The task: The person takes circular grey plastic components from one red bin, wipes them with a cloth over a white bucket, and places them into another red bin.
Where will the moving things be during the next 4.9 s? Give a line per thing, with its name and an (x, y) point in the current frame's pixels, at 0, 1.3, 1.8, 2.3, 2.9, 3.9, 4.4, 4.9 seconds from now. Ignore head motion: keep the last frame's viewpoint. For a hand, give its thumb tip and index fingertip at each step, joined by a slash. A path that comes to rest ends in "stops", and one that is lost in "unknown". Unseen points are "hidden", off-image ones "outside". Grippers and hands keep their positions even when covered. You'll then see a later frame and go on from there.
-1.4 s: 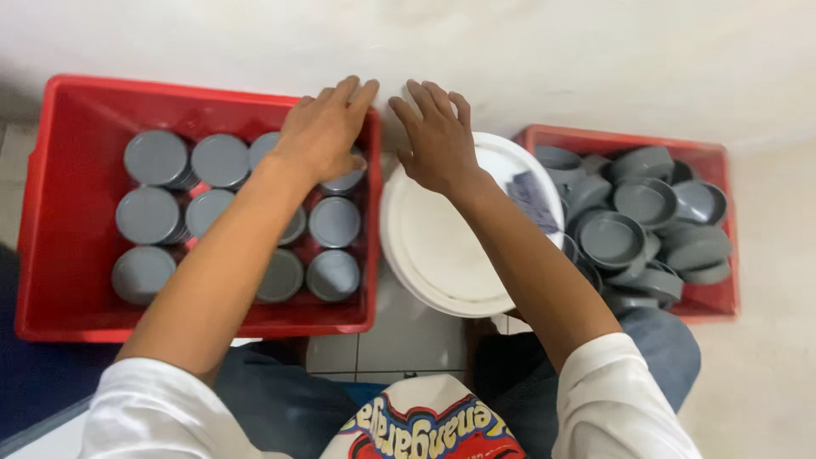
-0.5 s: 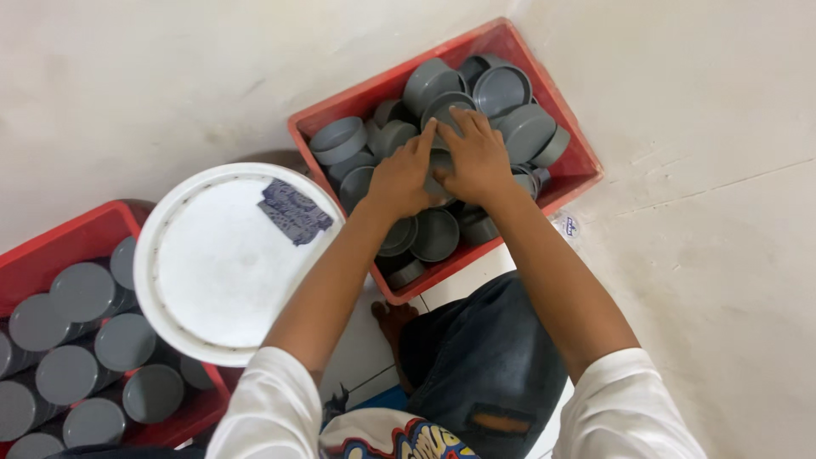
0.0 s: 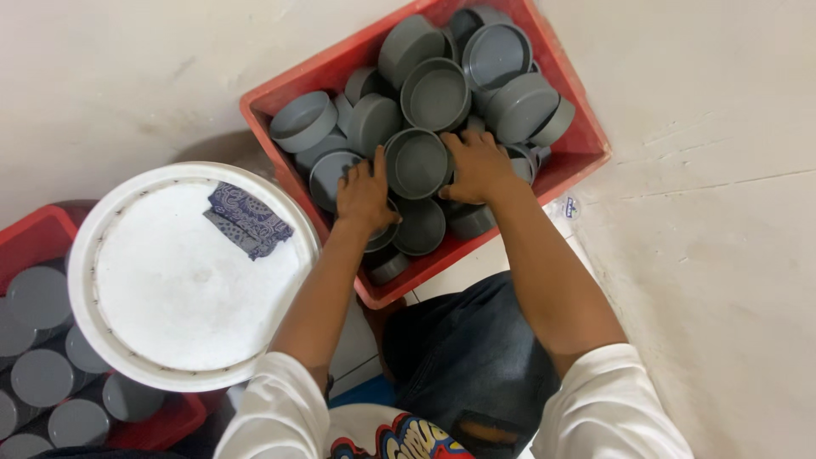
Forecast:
round grey plastic cap: (416, 163) (352, 168) (207, 263) (194, 278) (197, 281) (194, 273) (202, 271) (189, 278)
patterned purple-grey cloth: (247, 219) (247, 219) (247, 219) (234, 217) (229, 190) (181, 279) (213, 295) (199, 264)
left hand: (396, 223)/(378, 149) (309, 176)/(304, 162) (149, 278)/(150, 259) (139, 315)/(112, 280) (217, 340)/(105, 279) (188, 335)/(102, 273) (196, 332)/(109, 272) (190, 328)/(103, 277)
right hand: (439, 193)/(442, 136) (366, 158)/(358, 150) (240, 271)/(197, 248) (248, 245)/(229, 228) (234, 210)/(233, 200) (161, 352)/(184, 310) (181, 340)/(227, 313) (172, 315)/(214, 271)

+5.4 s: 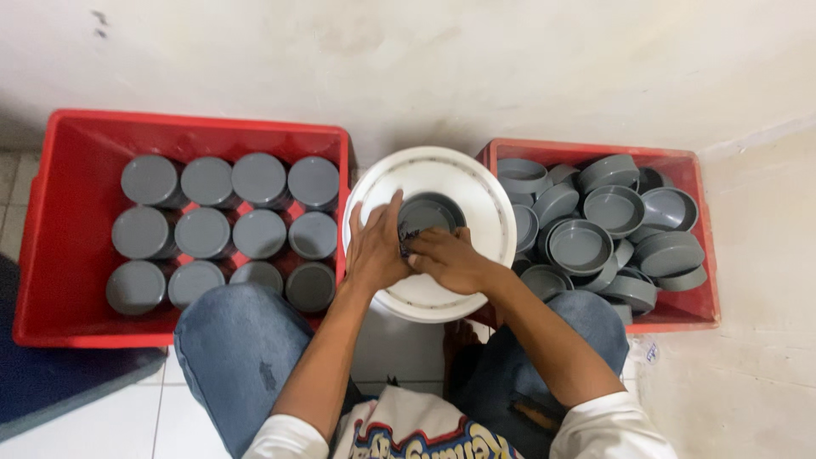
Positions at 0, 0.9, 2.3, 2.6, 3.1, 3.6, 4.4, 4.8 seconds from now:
patterned purple-grey cloth: (413, 244) (414, 231) (439, 239) (439, 215) (426, 215) (416, 215) (421, 208) (414, 238)
left hand: (415, 261)/(399, 192) (426, 259)/(400, 190) (434, 261)/(396, 185) stops
right hand: (407, 254)/(409, 263) (417, 244)/(406, 245) (431, 253)/(441, 259) (437, 238)/(433, 213) (429, 239)/(445, 210) (420, 240)/(405, 233) (434, 227)/(428, 207) (415, 240)/(403, 237)

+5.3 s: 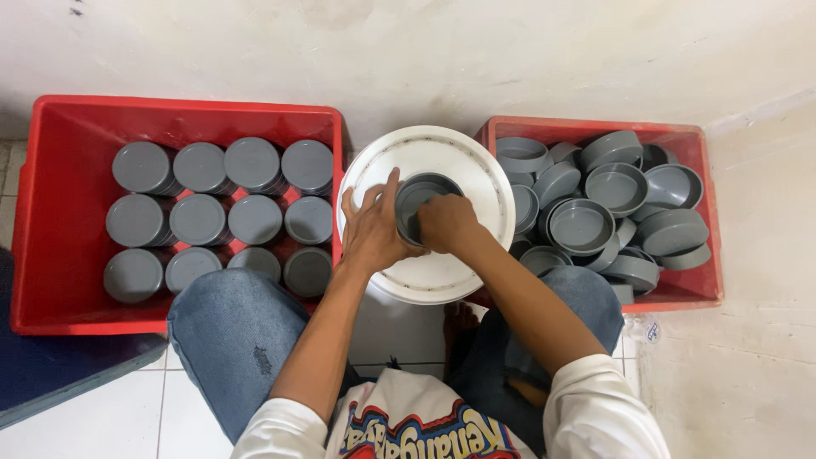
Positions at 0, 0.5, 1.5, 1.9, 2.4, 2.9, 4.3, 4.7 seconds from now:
round grey plastic cap: (427, 208) (424, 209) (426, 191) (421, 200) (417, 199) (432, 190) (428, 176) (427, 194)
patterned purple-grey cloth: (414, 205) (419, 187) (484, 159) (427, 172) (425, 163) (453, 189) (442, 225) (479, 173)
left hand: (428, 248)/(396, 172) (425, 250)/(393, 171) (431, 215)/(429, 213) (414, 206)/(427, 214) (409, 205)/(415, 216) (418, 203)/(425, 212) (415, 207)/(427, 206) (398, 198)/(409, 196)
right hand: (430, 229)/(434, 230) (429, 191)/(427, 187) (503, 194)/(489, 202) (421, 212)/(421, 166) (426, 205)/(414, 170) (463, 166)/(445, 167) (451, 186)/(435, 191) (490, 171)/(484, 194)

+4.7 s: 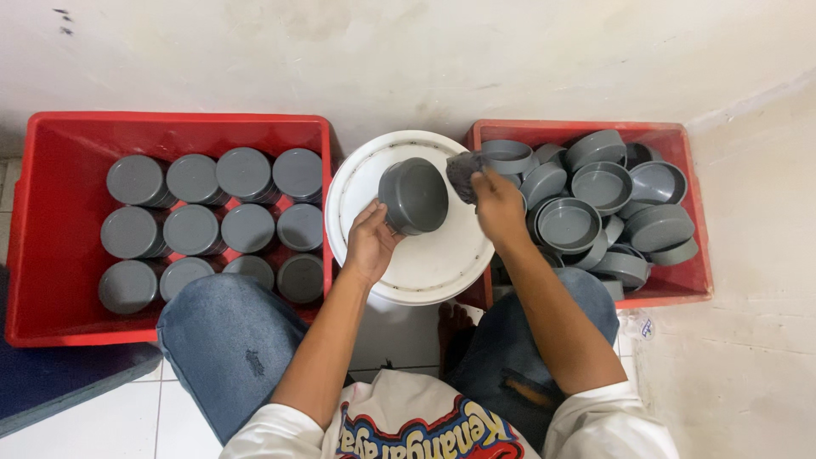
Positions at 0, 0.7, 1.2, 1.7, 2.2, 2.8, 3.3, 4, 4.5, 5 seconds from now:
patterned purple-grey cloth: (464, 175) (433, 189) (432, 190) (430, 212) (406, 205) (398, 189) (415, 175) (413, 171) (460, 188) (461, 195)
left hand: (385, 202)/(396, 199) (386, 240)/(363, 187) (408, 242)/(365, 173) (407, 239)/(362, 173) (395, 232)/(361, 176) (394, 236)/(360, 176) (405, 239)/(363, 173) (400, 241)/(363, 174) (407, 254)/(371, 178) (387, 250)/(371, 174)
right hand: (475, 173)/(470, 195) (427, 223)/(421, 198) (411, 243)/(420, 200) (402, 268)/(413, 219) (387, 265)/(392, 216) (380, 255)/(381, 204) (393, 223)/(402, 181) (389, 220)/(399, 178) (444, 223)/(451, 200) (436, 240)/(438, 212)

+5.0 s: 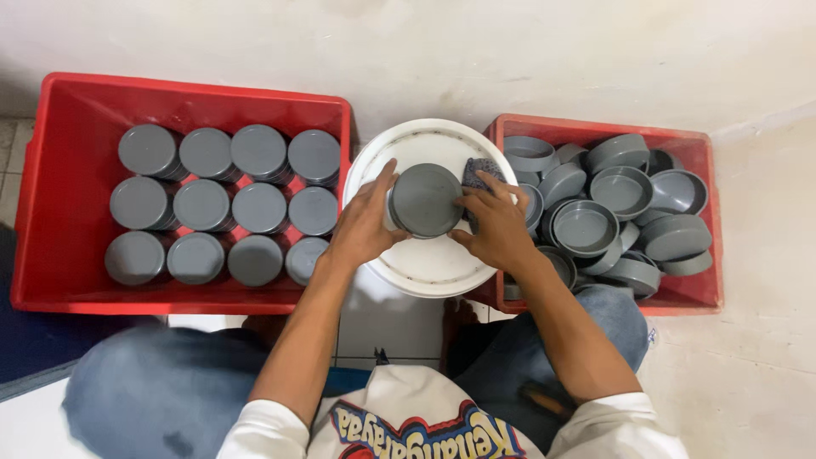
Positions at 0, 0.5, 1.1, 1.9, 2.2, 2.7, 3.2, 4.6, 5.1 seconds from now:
round grey plastic cap: (426, 200) (336, 173) (291, 196) (312, 210) (306, 212) (314, 210) stops
round grey plastic cap: (587, 228) (587, 228) (587, 228) (587, 228) (587, 228) (587, 228) (587, 228) (612, 199) (603, 176)
left hand: (404, 241)/(393, 162) (309, 221)/(295, 154) (284, 227)/(263, 186) (306, 239)/(290, 206) (303, 242)/(280, 205) (324, 185)/(278, 135) (499, 202)/(500, 126) (584, 192)/(573, 202) (578, 193)/(569, 169)
right hand: (453, 234)/(457, 205) (376, 202)/(376, 177) (323, 194)/(310, 177) (335, 208)/(331, 206) (327, 210)/(323, 205) (317, 165)/(307, 140) (502, 180)/(508, 142) (642, 218)/(661, 190) (639, 202)/(650, 180)

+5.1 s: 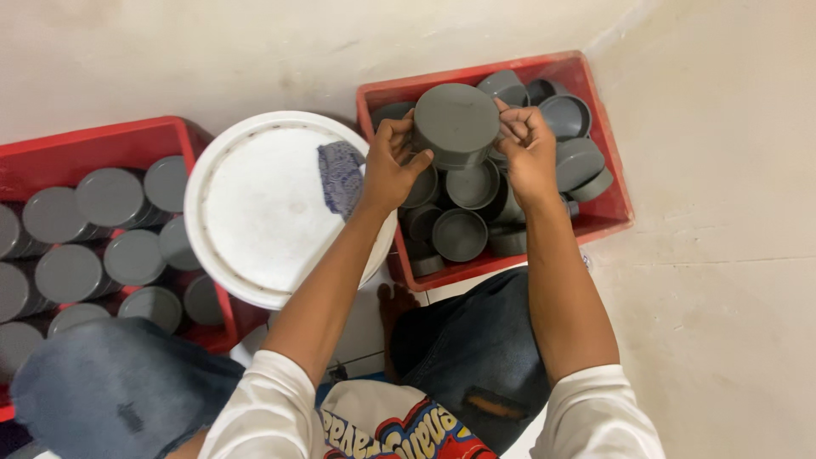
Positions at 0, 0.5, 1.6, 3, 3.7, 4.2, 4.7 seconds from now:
round grey plastic cap: (456, 125) (317, 142) (269, 206) (286, 200) (287, 198) (280, 203) (282, 203)
patterned purple-grey cloth: (342, 177) (342, 177) (338, 172) hidden (283, 219) (301, 208) (257, 187)
left hand: (430, 151)/(415, 127) (262, 136)/(275, 150) (284, 258)/(219, 165) (277, 247)/(232, 170) (273, 244)/(234, 169) (278, 245)/(229, 167) (287, 246)/(221, 165)
right hand: (499, 142)/(501, 117) (367, 130)/(365, 129) (363, 197)/(359, 191) (260, 248)/(291, 254) (258, 248)/(290, 251) (279, 255)/(302, 223) (248, 200)/(286, 152)

